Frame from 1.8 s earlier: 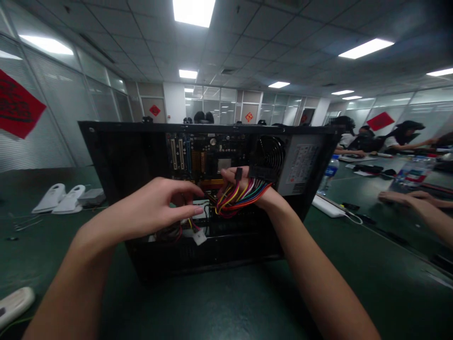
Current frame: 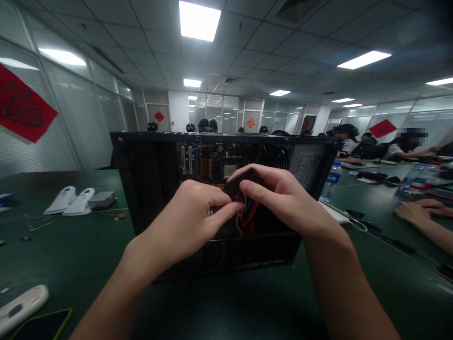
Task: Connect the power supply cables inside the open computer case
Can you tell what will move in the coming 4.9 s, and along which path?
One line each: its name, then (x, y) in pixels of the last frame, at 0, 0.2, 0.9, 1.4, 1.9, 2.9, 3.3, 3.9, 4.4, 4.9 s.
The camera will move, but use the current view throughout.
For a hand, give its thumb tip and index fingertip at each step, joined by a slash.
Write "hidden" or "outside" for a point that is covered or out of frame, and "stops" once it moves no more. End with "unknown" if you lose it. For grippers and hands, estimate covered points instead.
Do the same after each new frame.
multicolored power cable bundle with connector: (246, 202) (248, 204) (245, 210) (244, 204) (234, 202) (236, 198) (227, 211) (222, 214) stops
left hand: (242, 208)/(232, 225) (245, 211)/(231, 228) (237, 207)/(226, 211) (234, 198)/(236, 187) (225, 189)/(223, 180) (228, 192)/(231, 177) (225, 200)/(227, 196) (220, 204)/(221, 202) stops
right hand: (237, 185)/(226, 185) (235, 188)/(226, 181) (234, 196)/(222, 174) (245, 167)/(232, 156) (231, 184)/(226, 159) (244, 177)/(230, 165) (242, 196)/(234, 194) (237, 207)/(234, 204) (235, 208)/(232, 206) (234, 209)/(231, 206)

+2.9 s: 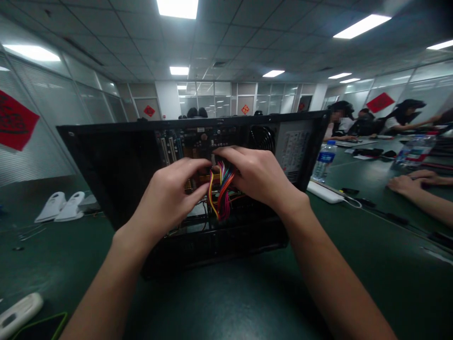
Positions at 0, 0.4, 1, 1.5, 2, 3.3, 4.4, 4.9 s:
multicolored power cable bundle with connector: (223, 189) (219, 203) (216, 205) (215, 209) (216, 208) stops
left hand: (210, 184)/(213, 168) (214, 192)/(216, 188) (211, 196)/(212, 194) (212, 198)/(211, 197) (213, 198)/(212, 195) (212, 198)/(211, 198) (212, 195)/(211, 197) (211, 194)/(211, 192)
right hand: (227, 166)/(213, 155) (231, 186)/(224, 184) (229, 197)/(226, 195) (227, 198)/(224, 197) (226, 200)/(223, 197) (224, 201)/(221, 198) (227, 194)/(221, 195) (226, 194)/(223, 194)

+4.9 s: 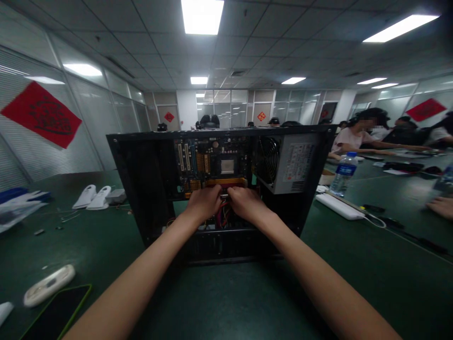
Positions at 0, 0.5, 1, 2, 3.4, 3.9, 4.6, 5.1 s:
left hand: (219, 197)/(219, 195) (223, 201)/(216, 209) (221, 201)/(216, 208) (220, 197)/(221, 198) stops

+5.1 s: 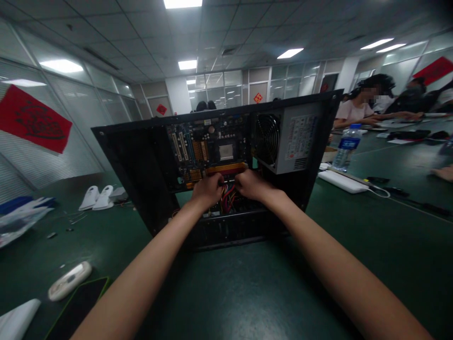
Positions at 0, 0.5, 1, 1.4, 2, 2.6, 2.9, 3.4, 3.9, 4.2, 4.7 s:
multicolored power cable bundle with connector: (229, 195) (228, 197) (227, 200) (227, 202) (233, 204) (225, 195) (227, 194) (229, 191) (236, 189) (235, 189) (235, 197)
left hand: (222, 187)/(224, 183) (226, 191)/(227, 188) (224, 192)/(226, 190) (224, 193)/(229, 189) (228, 197)/(235, 194) (218, 185)/(222, 183) (217, 183)/(220, 182) (221, 174)/(225, 177) (220, 195)/(226, 190) (231, 194)/(229, 176) (236, 200)/(241, 165)
right hand: (239, 185)/(237, 186) (231, 180)/(228, 178) (225, 188)/(221, 186) (224, 189)/(223, 189) (224, 191)/(223, 191) (220, 206)/(228, 213) (220, 212)/(234, 220) (223, 171)/(227, 187) (230, 144)/(222, 180) (226, 151)/(226, 181) (214, 192)/(223, 188)

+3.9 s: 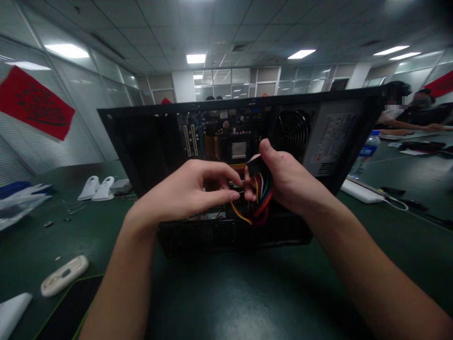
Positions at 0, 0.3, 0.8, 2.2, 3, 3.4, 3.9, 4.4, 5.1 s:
multicolored power cable bundle with connector: (259, 192) (262, 191) (259, 200) (277, 199) (260, 192) (261, 194) (263, 197) (264, 199) (271, 204)
left hand: (240, 197)/(244, 191) (258, 197)/(253, 176) (260, 205)/(268, 164) (81, 251)/(92, 250) (241, 188)/(262, 169) (229, 201)/(254, 167) (256, 188)/(269, 176) (259, 189)/(272, 180) (258, 197)/(254, 174)
right hand: (261, 137)/(241, 179) (259, 145)/(247, 181) (236, 193)/(242, 188) (248, 171)/(250, 175) (253, 140)/(253, 163) (256, 140)/(252, 162) (259, 142)/(259, 167) (257, 145)/(259, 169) (259, 144)/(244, 155)

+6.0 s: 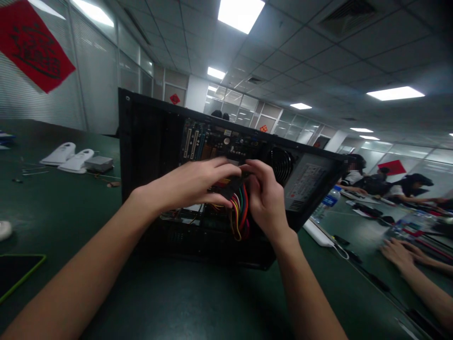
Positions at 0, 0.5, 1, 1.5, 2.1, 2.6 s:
multicolored power cable bundle with connector: (239, 204) (229, 206) (217, 207) (212, 210) stops
left hand: (229, 209)/(243, 182) (217, 191)/(229, 174) (214, 197)/(215, 196) (212, 199)/(215, 199) (213, 196)/(210, 198) (212, 195)/(209, 197)
right hand: (250, 175)/(243, 162) (229, 190)/(218, 182) (229, 203)/(224, 198) (225, 205)/(220, 201) (225, 203)/(220, 200) (225, 200)/(222, 198)

